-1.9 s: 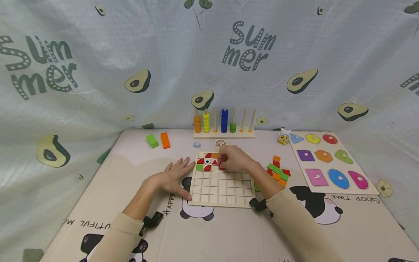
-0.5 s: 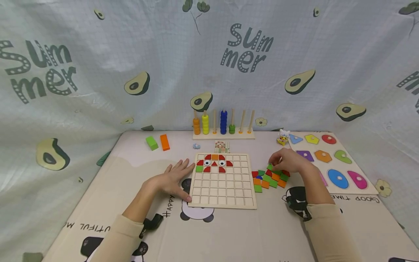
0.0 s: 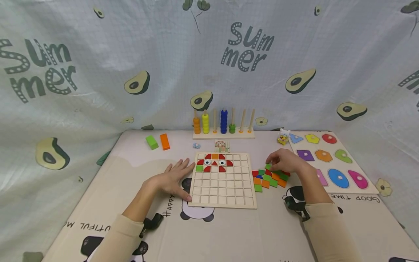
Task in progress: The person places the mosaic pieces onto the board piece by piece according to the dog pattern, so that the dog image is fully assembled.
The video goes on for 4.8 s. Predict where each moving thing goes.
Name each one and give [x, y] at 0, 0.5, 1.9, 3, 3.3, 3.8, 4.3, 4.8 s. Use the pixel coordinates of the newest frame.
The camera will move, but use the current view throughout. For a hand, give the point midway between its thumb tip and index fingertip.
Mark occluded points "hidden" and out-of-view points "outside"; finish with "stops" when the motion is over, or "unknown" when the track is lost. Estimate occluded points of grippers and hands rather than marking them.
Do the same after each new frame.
green square tile: [268, 167] [261, 157] [230, 169] stops
red quarter-circle tile: [286, 172] [286, 172] hidden [287, 172] [287, 167] [241, 165] [205, 170] [198, 175]
right hand: [265, 167] [257, 158] [237, 162] [284, 172] [282, 169] [238, 164] [203, 169] [195, 175]

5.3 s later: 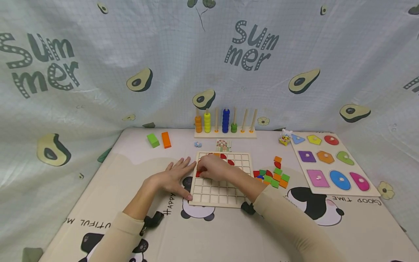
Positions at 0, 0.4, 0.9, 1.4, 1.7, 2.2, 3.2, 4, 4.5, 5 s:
red quarter-circle tile: [257, 173] [257, 173] [257, 173] [257, 174] [256, 173] [237, 165] [208, 174] stops
right hand: [196, 174] [197, 172] [241, 161] [252, 173] [252, 171] [235, 165] [203, 173] [205, 174] [225, 163] [267, 156]

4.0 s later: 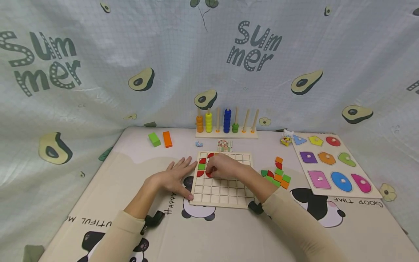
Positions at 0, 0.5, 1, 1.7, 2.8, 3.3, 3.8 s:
orange square tile: [279, 159] [279, 159] [279, 159] [279, 159] [216, 175] stops
right hand: [206, 174] [227, 163] [269, 157] [274, 158] [213, 173] [214, 175] [246, 158]

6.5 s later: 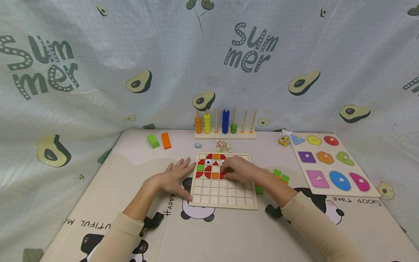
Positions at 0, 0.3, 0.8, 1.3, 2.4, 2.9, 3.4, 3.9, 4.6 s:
red quarter-circle tile: [269, 174] [269, 174] [269, 174] [269, 173] [231, 174] stops
right hand: [219, 176] [219, 176] [250, 160] [265, 174] [227, 174] [226, 176] [224, 179] [229, 175] [269, 166]

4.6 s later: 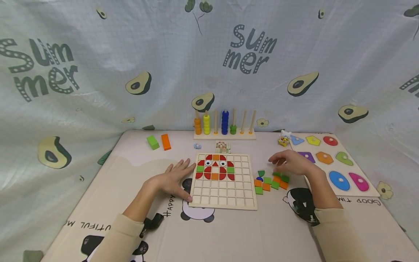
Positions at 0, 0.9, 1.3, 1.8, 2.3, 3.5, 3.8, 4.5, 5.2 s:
green square tile: [277, 174] [271, 163] [237, 166] [214, 182] stops
orange square tile: [277, 179] [277, 179] [277, 179] [277, 179] [277, 179] [275, 179] [275, 179] [270, 169] [223, 183]
right hand: [268, 166] [267, 163] [234, 166] [210, 185] [215, 182] [272, 180] [270, 181] [264, 174] [219, 183]

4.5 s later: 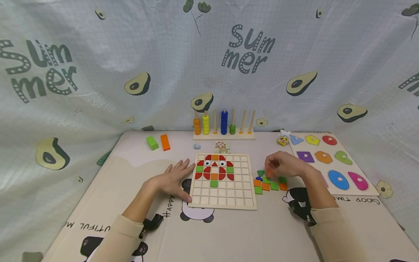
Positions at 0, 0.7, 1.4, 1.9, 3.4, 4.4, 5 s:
orange square tile: [269, 169] [222, 183] stops
orange square tile: [266, 187] [266, 187] [266, 187] [266, 187] [231, 183] stops
right hand: [263, 173] [218, 182] [223, 177] [261, 180] [227, 182] [245, 163] [257, 173]

